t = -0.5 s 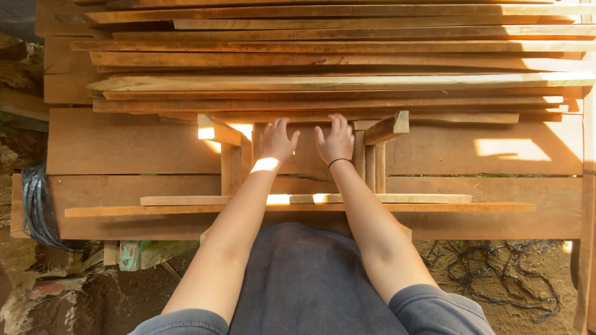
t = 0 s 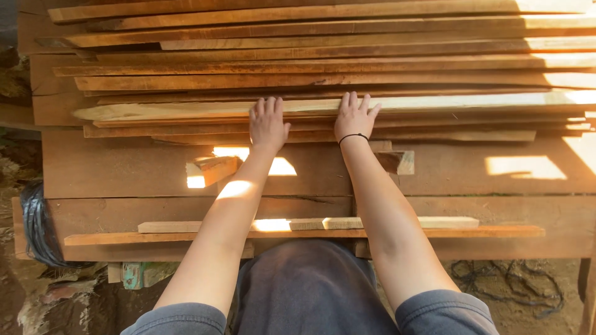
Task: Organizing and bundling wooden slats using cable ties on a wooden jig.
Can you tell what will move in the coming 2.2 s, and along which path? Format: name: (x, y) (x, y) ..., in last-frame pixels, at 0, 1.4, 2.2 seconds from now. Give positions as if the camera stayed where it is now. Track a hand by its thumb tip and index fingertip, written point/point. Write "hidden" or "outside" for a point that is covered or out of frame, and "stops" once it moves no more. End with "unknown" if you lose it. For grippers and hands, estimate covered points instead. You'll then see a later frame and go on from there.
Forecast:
pale wooden slat with pointed end: (331, 106) (311, 192) (289, 185)
left hand: (287, 124)/(279, 99) (280, 202)/(280, 189) (277, 192)/(282, 186)
right hand: (347, 115)/(348, 94) (341, 201)/(353, 186) (322, 191)/(328, 182)

